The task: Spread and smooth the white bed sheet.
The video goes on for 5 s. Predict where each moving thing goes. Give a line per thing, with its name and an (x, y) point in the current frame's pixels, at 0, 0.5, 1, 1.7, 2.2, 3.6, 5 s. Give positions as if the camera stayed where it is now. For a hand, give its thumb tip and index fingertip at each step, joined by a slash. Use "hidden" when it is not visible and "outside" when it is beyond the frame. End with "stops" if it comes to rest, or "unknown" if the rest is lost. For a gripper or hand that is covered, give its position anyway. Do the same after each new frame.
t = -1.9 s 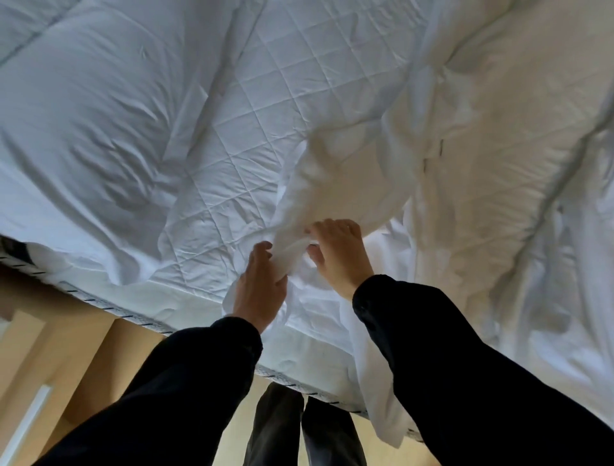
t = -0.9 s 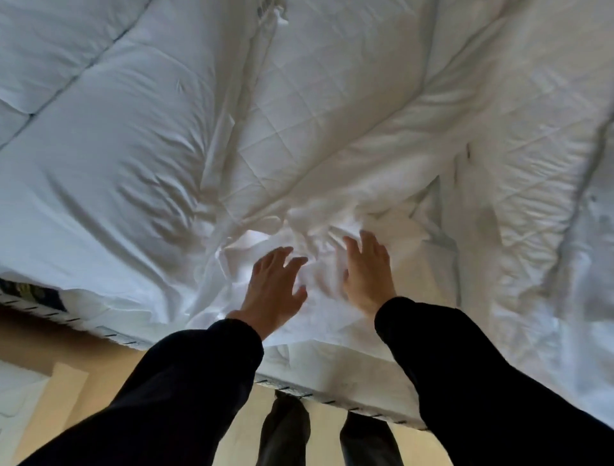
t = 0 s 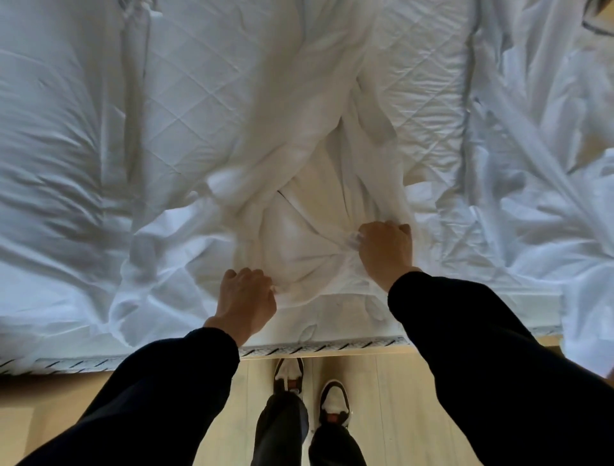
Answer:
white bed sheet: (302, 163) (313, 178) (312, 169) (321, 175) (315, 201) (326, 209) (282, 194)
left hand: (267, 283)/(269, 285) (292, 266)/(298, 253) (306, 253)/(287, 275) (307, 269)/(305, 258) (303, 308)/(287, 329) (331, 350)/(318, 349) (178, 302)/(146, 270)
right hand: (370, 237)/(364, 239) (409, 287)/(417, 236) (356, 265)/(346, 252) (348, 284)/(347, 265) (344, 316)/(340, 321) (376, 344)/(375, 349) (248, 307)/(241, 274)

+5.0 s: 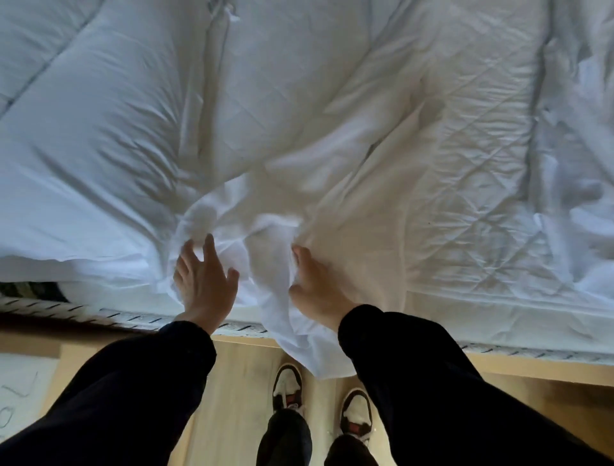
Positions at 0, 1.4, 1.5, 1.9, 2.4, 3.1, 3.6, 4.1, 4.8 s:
white bed sheet: (341, 178) (295, 156) (297, 157) (312, 143) (345, 96) (379, 69) (370, 122) (384, 146) (427, 163)
left hand: (230, 271)/(205, 237) (188, 278)/(191, 267) (205, 281)/(195, 252) (255, 210)/(250, 181) (300, 149)/(302, 127) (359, 88)/(352, 88) (347, 162)/(340, 132) (367, 199)/(390, 166) (431, 236)/(436, 201)
right hand: (298, 282)/(292, 250) (228, 269)/(227, 258) (235, 261)/(226, 253) (279, 197)/(277, 185) (315, 123)/(340, 114) (400, 99)/(409, 93) (371, 167)/(399, 151) (396, 201)/(447, 189) (457, 232)/(486, 234)

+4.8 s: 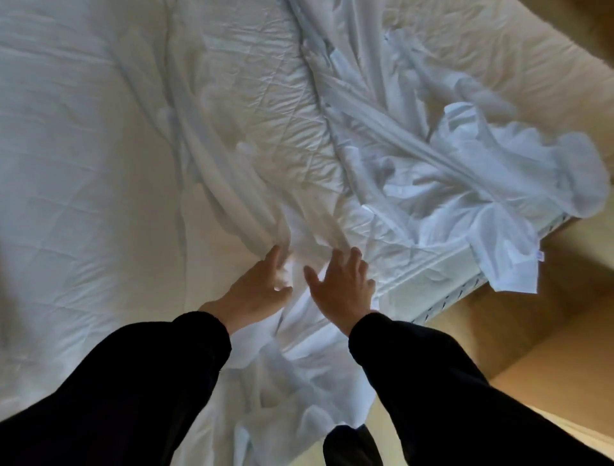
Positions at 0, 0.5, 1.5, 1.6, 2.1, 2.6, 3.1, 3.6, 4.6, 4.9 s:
white bed sheet: (249, 221) (271, 228) (306, 233) (303, 237) (306, 257) (291, 257) (309, 257) (319, 246) (318, 229) (335, 213)
left hand: (290, 288)/(281, 246) (351, 251)/(344, 241) (377, 331)/(386, 271) (361, 316)/(367, 284) (400, 374)/(427, 351) (341, 383)/(354, 355) (389, 296)/(409, 266) (399, 285)/(391, 256) (378, 261)/(390, 233) (405, 217)/(404, 221)
right hand: (311, 268)/(336, 251) (396, 261)/(386, 244) (418, 291)/(439, 268) (436, 301)/(445, 275) (412, 326)/(430, 322) (492, 350)/(487, 337) (435, 328)/(442, 318) (427, 352)/(425, 347) (430, 286)/(442, 267) (452, 268)/(455, 277)

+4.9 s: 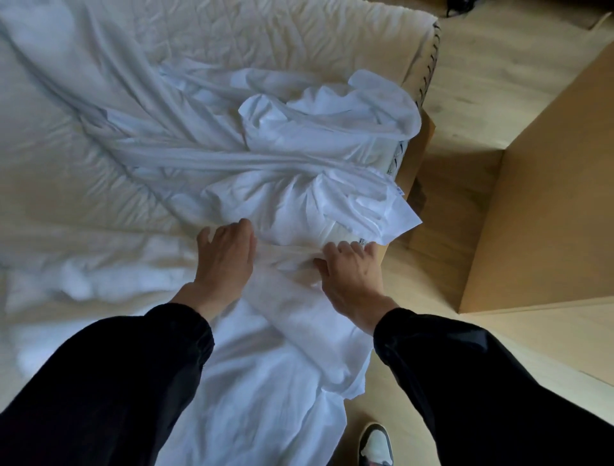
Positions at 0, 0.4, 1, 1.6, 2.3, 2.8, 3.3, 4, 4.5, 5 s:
white bed sheet: (163, 283) (150, 282) (127, 283) (83, 342) (65, 360) (52, 361) (69, 326) (64, 307) (70, 275) (16, 252)
left hand: (247, 237)/(247, 243) (200, 249)/(204, 236) (120, 303)/(71, 281) (17, 390)/outside outside (13, 396)/outside (58, 307)/(30, 300) (62, 314)/outside (59, 240)/(68, 225) (24, 208)/(31, 198)
right hand: (321, 256)/(331, 261) (315, 247)/(313, 216) (128, 372)/(154, 330) (69, 439)/(81, 434) (114, 309)/(117, 277) (111, 296)/(125, 291) (104, 289)/(106, 270) (115, 213)/(121, 211) (89, 251)/(95, 233) (132, 205)/(115, 189)

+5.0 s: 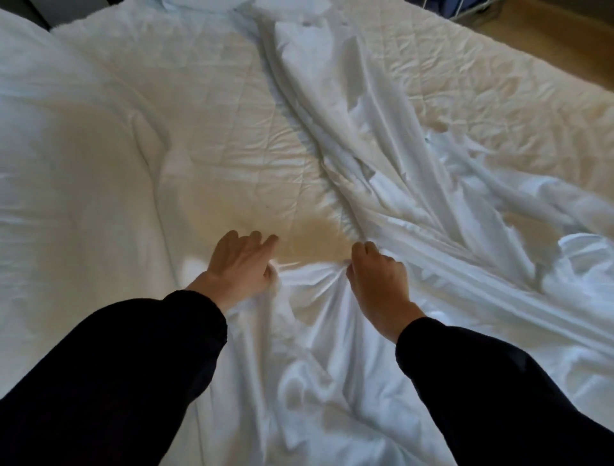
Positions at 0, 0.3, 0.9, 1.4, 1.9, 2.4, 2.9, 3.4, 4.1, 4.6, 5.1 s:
white bed sheet: (240, 307) (238, 307) (226, 294) (252, 275) (254, 242) (233, 266) (267, 294) (308, 299) (325, 292) (337, 289) (284, 284)
left hand: (264, 258)/(268, 244) (265, 249)/(245, 270) (239, 265)/(231, 249) (261, 226)/(269, 207) (250, 177)/(257, 172) (210, 246)/(234, 211) (284, 271)/(297, 239) (363, 275)/(368, 254) (366, 217)/(358, 207) (360, 247)/(363, 218) (260, 275)/(262, 252)
right hand: (364, 293)/(364, 275) (336, 295)/(328, 275) (297, 237)/(299, 234) (331, 240)/(333, 222) (311, 178)/(319, 176) (246, 273)/(270, 251) (351, 280)/(359, 277) (383, 324)/(397, 306) (464, 303)/(464, 318) (489, 300)/(497, 288) (372, 326)/(374, 288)

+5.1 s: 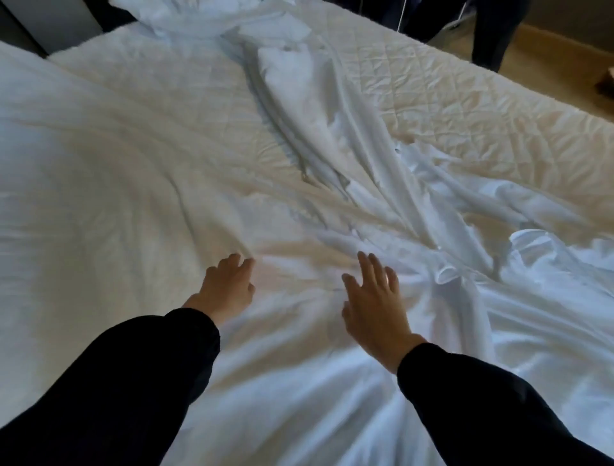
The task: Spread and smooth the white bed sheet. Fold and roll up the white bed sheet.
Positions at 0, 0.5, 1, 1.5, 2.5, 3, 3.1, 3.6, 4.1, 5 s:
white bed sheet: (273, 288) (276, 318) (284, 347) (269, 302) stops
left hand: (248, 279)/(251, 258) (167, 372)/(134, 357) outside/(139, 440) outside unknown
right hand: (351, 319)/(351, 285) (299, 418)/(292, 389) (281, 443)/(278, 423) outside unknown

